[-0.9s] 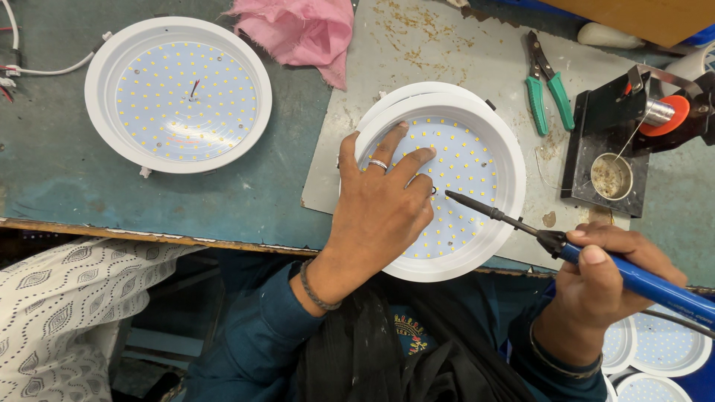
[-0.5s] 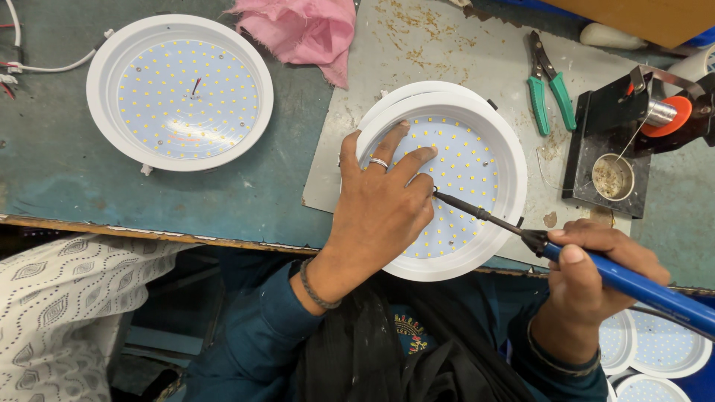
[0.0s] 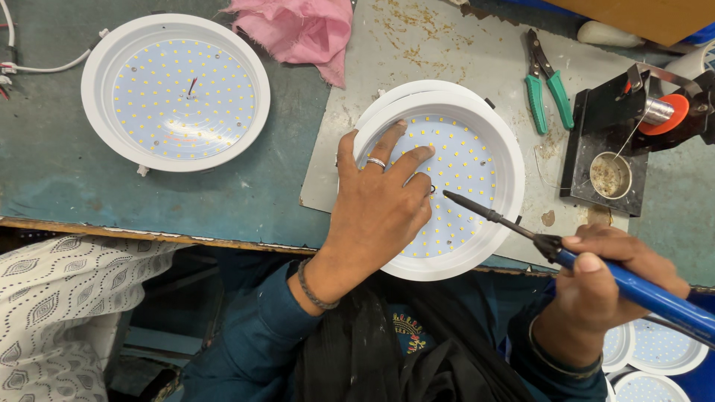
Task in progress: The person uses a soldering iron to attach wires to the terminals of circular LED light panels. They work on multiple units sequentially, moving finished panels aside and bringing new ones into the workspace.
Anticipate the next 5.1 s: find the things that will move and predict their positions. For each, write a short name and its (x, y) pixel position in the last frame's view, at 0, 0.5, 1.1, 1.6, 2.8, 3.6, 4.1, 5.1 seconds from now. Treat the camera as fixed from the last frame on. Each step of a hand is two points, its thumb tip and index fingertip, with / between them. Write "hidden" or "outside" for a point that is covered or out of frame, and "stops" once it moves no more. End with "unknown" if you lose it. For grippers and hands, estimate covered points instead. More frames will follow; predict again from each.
blue soldering iron: (573, 259) (611, 255) (632, 210) (575, 232) (552, 210) (558, 215) (561, 218) (618, 289)
round white LED panel: (433, 185) (435, 189) outside outside outside outside outside hidden
round white LED panel: (430, 165) (430, 165) (430, 165) (430, 165) (427, 214) (428, 211) (427, 210) (428, 227)
left hand: (421, 195)/(417, 191) (411, 173)/(408, 140) outside outside (433, 222)/(429, 211) (415, 220)/(428, 215) (429, 228)/(428, 224) (431, 230)/(423, 227)
right hand: (586, 253)/(625, 248) (646, 254)/(653, 243) (640, 268)/(598, 236) (579, 270)/(585, 234) (481, 227)/(549, 207) (486, 225)/(552, 216) (484, 227)/(552, 223) (635, 295)/(629, 278)

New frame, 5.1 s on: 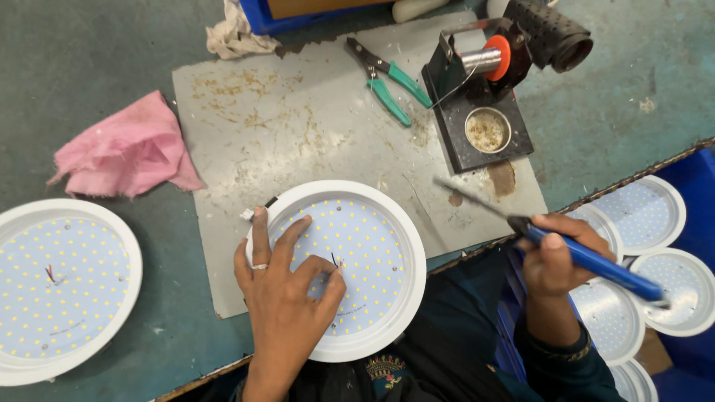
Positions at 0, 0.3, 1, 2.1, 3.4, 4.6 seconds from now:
blue soldering iron: (541, 236) (550, 245) (547, 241) (543, 235) (470, 244) (467, 236)
round white LED panel: (336, 269) (333, 265) (331, 265) (328, 265) (322, 270) (321, 269)
right hand: (555, 238)/(547, 219) (551, 241)/(549, 230) (549, 236)/(549, 225) (577, 226)/(562, 225) (479, 235)/(495, 215) (469, 230)/(471, 220)

